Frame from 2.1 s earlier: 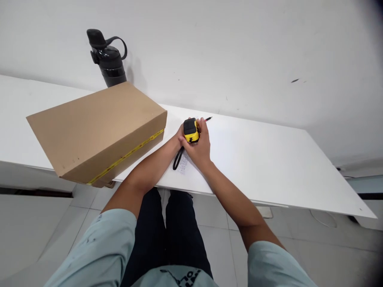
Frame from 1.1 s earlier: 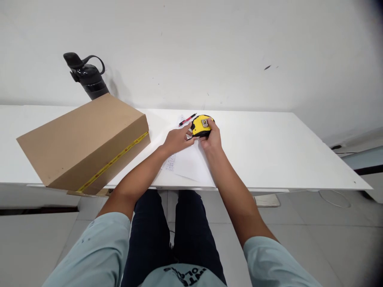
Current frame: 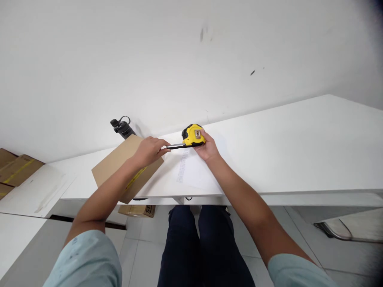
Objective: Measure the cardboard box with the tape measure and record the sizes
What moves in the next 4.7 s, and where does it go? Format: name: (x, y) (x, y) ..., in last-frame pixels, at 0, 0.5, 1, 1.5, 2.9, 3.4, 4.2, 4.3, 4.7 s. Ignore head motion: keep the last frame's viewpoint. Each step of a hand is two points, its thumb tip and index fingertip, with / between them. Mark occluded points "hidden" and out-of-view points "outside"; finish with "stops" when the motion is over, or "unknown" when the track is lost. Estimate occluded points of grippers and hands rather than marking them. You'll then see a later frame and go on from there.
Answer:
yellow and black tape measure: (194, 136) (193, 138) (194, 139) (190, 139) (195, 138) (192, 143) (188, 154) (187, 154) (159, 114)
left hand: (169, 149)/(168, 146) (171, 150)/(180, 144) (172, 149)/(179, 144) (166, 142)/(164, 144) (185, 164)/(184, 148) (176, 154)/(164, 163) (97, 190)/(100, 189) (99, 188)/(101, 183) (106, 185)/(115, 179)
right hand: (201, 128)/(198, 127) (198, 132)/(195, 131) (199, 133)/(196, 133) (195, 132)/(191, 131) (203, 130)/(195, 132) (202, 128)/(192, 135) (211, 134)/(198, 140) (213, 135)/(199, 140) (190, 89)/(188, 100)

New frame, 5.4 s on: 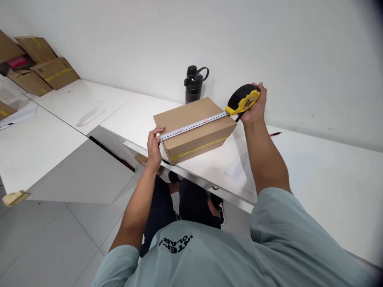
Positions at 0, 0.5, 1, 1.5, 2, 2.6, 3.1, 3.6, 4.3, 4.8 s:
yellow and black tape measure: (244, 100) (286, 116) (295, 106) (293, 109) (300, 127) (299, 135) (301, 138) (328, 174) (326, 183) (308, 182)
cardboard box with yellow tape: (194, 130) (194, 130) (194, 130) (194, 130) (220, 129) (220, 130) (220, 130) (224, 134) stops
left hand: (156, 133)/(163, 131) (180, 126)/(185, 124) (194, 133)/(194, 130) (193, 131)/(191, 130) (187, 117)/(185, 117) (188, 115)/(184, 117) (186, 113)/(186, 117) (189, 128)/(173, 117) (254, 103)/(240, 104) (245, 100)/(238, 101)
right hand: (259, 84)/(254, 87) (313, 98)/(293, 103) (320, 85)/(298, 97) (312, 92)/(300, 99) (343, 119)/(324, 117) (348, 133)/(320, 129) (370, 141)/(334, 131) (359, 185)/outside (341, 184)/(373, 181) (308, 183)/(344, 180)

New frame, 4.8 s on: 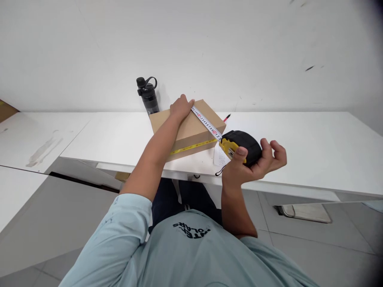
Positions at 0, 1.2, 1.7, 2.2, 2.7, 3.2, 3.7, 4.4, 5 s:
yellow and black tape measure: (241, 148) (227, 136) (266, 145) (222, 110) (235, 116) (224, 118) (212, 116) (185, 104) (190, 101)
cardboard box with yellow tape: (188, 130) (186, 131) (173, 125) (169, 133) (164, 144) stops
left hand: (192, 101)/(188, 102) (193, 92)/(187, 101) (155, 85)/(162, 100) unknown
right hand: (239, 149)/(257, 139) (222, 136)/(237, 132) (305, 143)/(275, 137) (263, 88)/(234, 96) (275, 91)/(247, 97) (261, 95)/(237, 101) (242, 96)/(224, 99) (207, 107)/(197, 83) (233, 124)/(227, 114)

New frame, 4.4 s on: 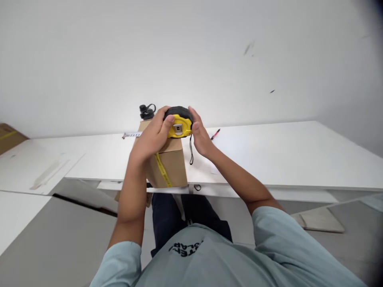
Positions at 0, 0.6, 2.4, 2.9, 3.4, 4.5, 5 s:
yellow and black tape measure: (179, 122) (182, 120) (178, 110) stops
red and black pen: (215, 135) (215, 135) (224, 131) stops
left hand: (173, 115)/(174, 109) (177, 114)/(174, 107) (176, 106)/(160, 91) (162, 100)/(164, 97) (156, 96)/(174, 101) (165, 97)/(176, 102) (165, 98)/(176, 104)
right hand: (195, 123)/(187, 107) (224, 138)/(218, 129) (216, 131)/(219, 138) stops

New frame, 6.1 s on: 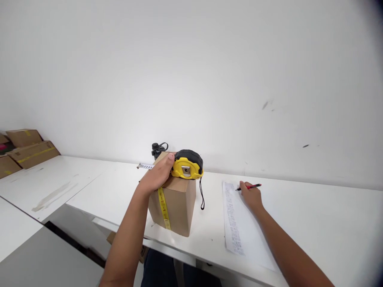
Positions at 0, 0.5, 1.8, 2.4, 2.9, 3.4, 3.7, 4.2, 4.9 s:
yellow and black tape measure: (187, 165) (188, 167) (225, 172) (213, 169) (212, 174) (216, 173) (218, 173) (237, 189) (308, 253)
red and black pen: (249, 187) (234, 194) (217, 215) stops
left hand: (174, 151)/(185, 155) (174, 153)/(184, 162) (173, 151)/(181, 161) (187, 164)/(184, 167) (185, 165)/(182, 168) (190, 167)/(186, 167) (188, 166)/(185, 166) (186, 159)/(180, 154) (163, 193)/(164, 182)
right hand: (241, 182)/(244, 191) (236, 188)/(231, 183) (224, 186)/(240, 156) (214, 181)/(227, 155) (211, 186)/(224, 157) (217, 185)/(228, 159) (218, 187)/(231, 158) unknown

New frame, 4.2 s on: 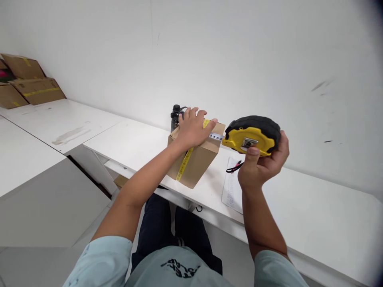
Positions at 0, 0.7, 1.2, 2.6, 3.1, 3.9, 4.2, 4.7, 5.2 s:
yellow and black tape measure: (266, 151) (336, 193) (307, 170) (243, 145) (239, 140) (264, 167) (257, 170) (265, 165) hidden
cardboard box with yellow tape: (194, 154) (191, 154) (191, 160) (192, 157) (192, 158) (195, 155) (193, 155) (191, 157) (189, 182)
left hand: (215, 119)/(206, 116) (188, 146)/(187, 138) (202, 117)/(195, 123) (183, 125)/(186, 124) (186, 125)/(188, 125) (199, 118)/(196, 122) (198, 119)/(196, 118) (191, 122)/(185, 125) (156, 153)/(162, 154)

